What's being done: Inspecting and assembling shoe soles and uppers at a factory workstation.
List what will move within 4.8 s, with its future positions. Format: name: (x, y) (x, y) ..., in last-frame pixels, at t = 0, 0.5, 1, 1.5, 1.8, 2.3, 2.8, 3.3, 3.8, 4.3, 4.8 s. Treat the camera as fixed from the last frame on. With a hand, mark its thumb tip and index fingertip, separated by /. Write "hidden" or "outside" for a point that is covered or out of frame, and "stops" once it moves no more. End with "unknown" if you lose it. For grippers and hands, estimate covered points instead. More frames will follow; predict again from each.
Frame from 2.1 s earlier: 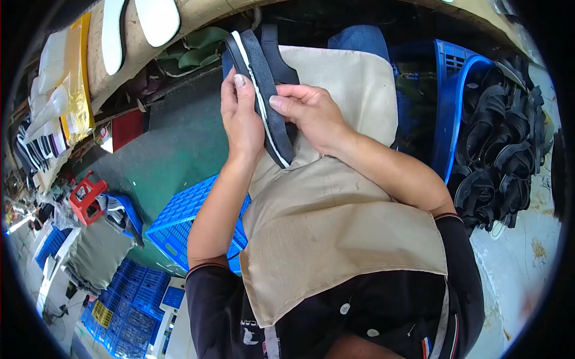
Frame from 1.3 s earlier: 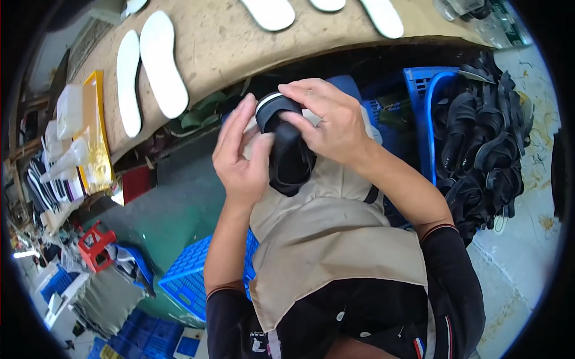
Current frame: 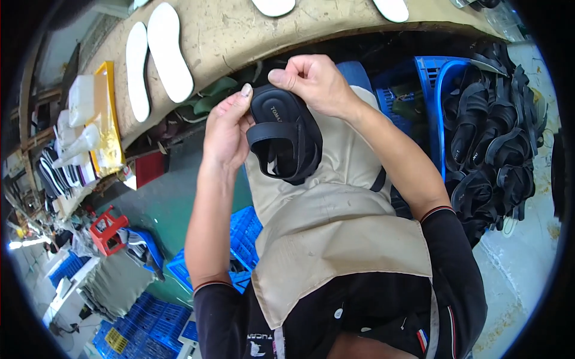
black strapped sandal: (284, 133) (268, 145) (268, 140) (286, 130) (304, 129) (310, 129) (330, 133) (348, 139) (352, 142) (349, 146) (289, 155)
left hand: (241, 92)/(255, 99) (232, 104)/(243, 105) (232, 99)/(242, 100) (257, 73)/(262, 98) (287, 60)/(287, 95) (299, 79)/(301, 108) (314, 90)/(322, 111) (316, 143)/(319, 140) (331, 139)/(334, 139) (325, 150)/(328, 134) (260, 153)/(265, 150)
right hand: (271, 78)/(290, 94) (239, 90)/(268, 113) (250, 84)/(272, 111) (276, 80)/(277, 96) (299, 105)/(299, 103) (315, 108)/(316, 109) (339, 109)/(339, 109) (364, 112)/(359, 118) (368, 119)/(363, 124) (345, 132)/(345, 127) (279, 156)/(300, 139)

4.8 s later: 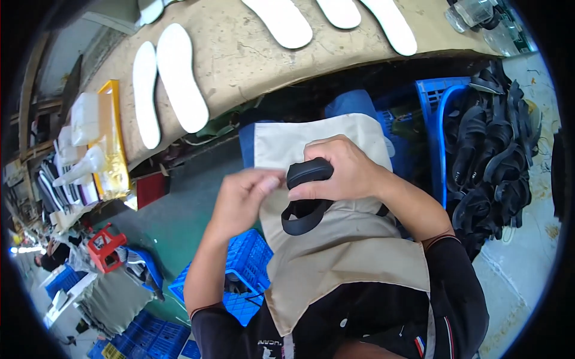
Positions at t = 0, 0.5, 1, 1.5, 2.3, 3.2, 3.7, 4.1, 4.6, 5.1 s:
black strapped sandal: (307, 190) (285, 194) (297, 194) (293, 147) (314, 161) (310, 164) (283, 183) (275, 196) (271, 208) (297, 210)
left hand: (276, 187)/(281, 183) (263, 147)/(264, 157) (281, 170)/(271, 155) (277, 211)/(276, 203) (283, 118)/(283, 125) (287, 124)/(290, 136) (234, 156)/(255, 161) (206, 180)/(243, 181) (196, 208)/(241, 198) (245, 195)/(276, 191)
right hand: (298, 191)/(317, 175) (271, 191)/(295, 179) (289, 180)/(294, 168) (297, 106)/(283, 74) (321, 107)/(318, 106) (291, 99)/(310, 114) (251, 140)/(276, 150) (255, 159)/(280, 170) (270, 183)/(284, 199) (306, 205)/(315, 199)

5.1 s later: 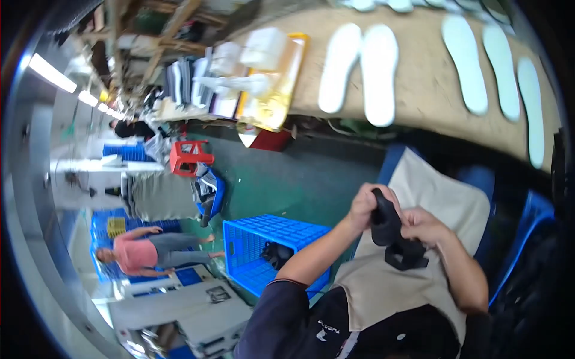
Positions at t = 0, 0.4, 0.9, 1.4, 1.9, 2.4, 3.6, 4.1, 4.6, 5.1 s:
black strapped sandal: (394, 232) (433, 221) (437, 223) (427, 213) (426, 210) (431, 210) (438, 218) (447, 223) (445, 221) (445, 227)
left hand: (372, 195)/(391, 207) (449, 185)/(452, 171) (435, 183)/(438, 178) (437, 153)/(423, 179) (428, 160)/(421, 171) (431, 156)/(433, 165) (425, 193)/(431, 197) (425, 210)/(429, 210) (430, 206)/(433, 206) (433, 205)/(435, 206)
right hand: (399, 233)/(408, 232) (442, 201)/(439, 163) (451, 202)/(444, 191) (432, 191)/(428, 195) (434, 176)/(429, 185) (445, 170)/(437, 175) (457, 178)/(445, 182) (475, 183)/(457, 188) (476, 182)/(458, 186) (479, 187)/(462, 191)

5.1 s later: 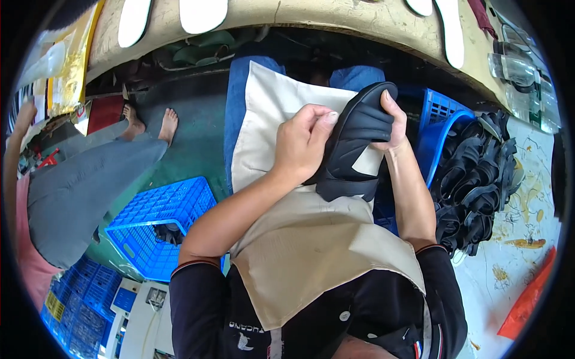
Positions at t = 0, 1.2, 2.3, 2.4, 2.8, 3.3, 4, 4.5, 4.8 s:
black strapped sandal: (352, 144) (348, 139) (337, 143) (332, 139) (322, 130) (297, 119) (287, 120) (295, 120) (319, 129)
left hand: (328, 120)/(330, 120) (349, 71)/(345, 88) (337, 64)/(324, 81) (331, 65)/(319, 82) (314, 59)/(306, 70) (258, 57)/(289, 68) (242, 78)/(270, 80) (258, 83)/(286, 93) (276, 85)/(305, 98)
right hand: (387, 90)/(363, 97) (354, 99)/(339, 111) (328, 103)/(323, 120) (323, 105)/(319, 122) (331, 85)/(324, 92) (311, 56)/(298, 92) (310, 151)/(307, 133) (318, 128)/(316, 107) (330, 128)/(356, 71)

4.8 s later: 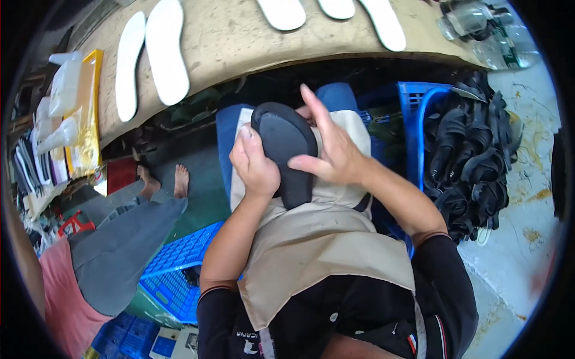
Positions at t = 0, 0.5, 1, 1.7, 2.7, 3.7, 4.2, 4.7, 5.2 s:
black strapped sandal: (287, 153) (295, 167) (228, 110) (278, 172) (267, 133) (241, 193) (263, 192) (238, 203) (196, 255)
left hand: (242, 127)/(271, 130) (266, 138)/(271, 155) (142, 140)/(164, 112) (247, 133)/(252, 118) (264, 171)/(257, 155) (229, 184)/(252, 162) (262, 181)/(287, 166) (227, 189)/(251, 187) (184, 252)/(197, 248)
right hand: (295, 149)/(303, 95) (291, 144)/(268, 119) (340, 110)/(313, 127) (265, 123)/(276, 133) (271, 141)/(289, 94) (271, 214)/(218, 90) (261, 146)/(239, 130) (250, 211)/(224, 157) (265, 224)/(232, 195)

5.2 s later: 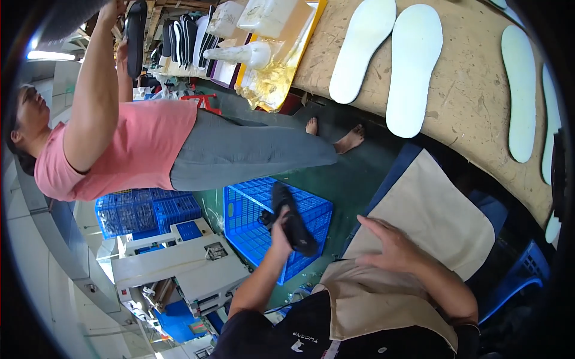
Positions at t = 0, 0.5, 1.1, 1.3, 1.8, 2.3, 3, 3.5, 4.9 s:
black sandal upper with white underside: hidden hidden hidden hidden outside (361, 203) (377, 132) (335, 168) (439, 204)
white sole with black underside: (412, 70) (412, 70) (412, 70) (412, 70) (412, 70) (419, 69) (510, 226) (440, 295) (448, 250)
left hand: (285, 210)/(296, 214) (306, 171)/(307, 163) (436, 248)/(444, 249) (428, 243)/(436, 246) unknown
right hand: (365, 259)/(364, 218) (380, 234)/(385, 226) unknown

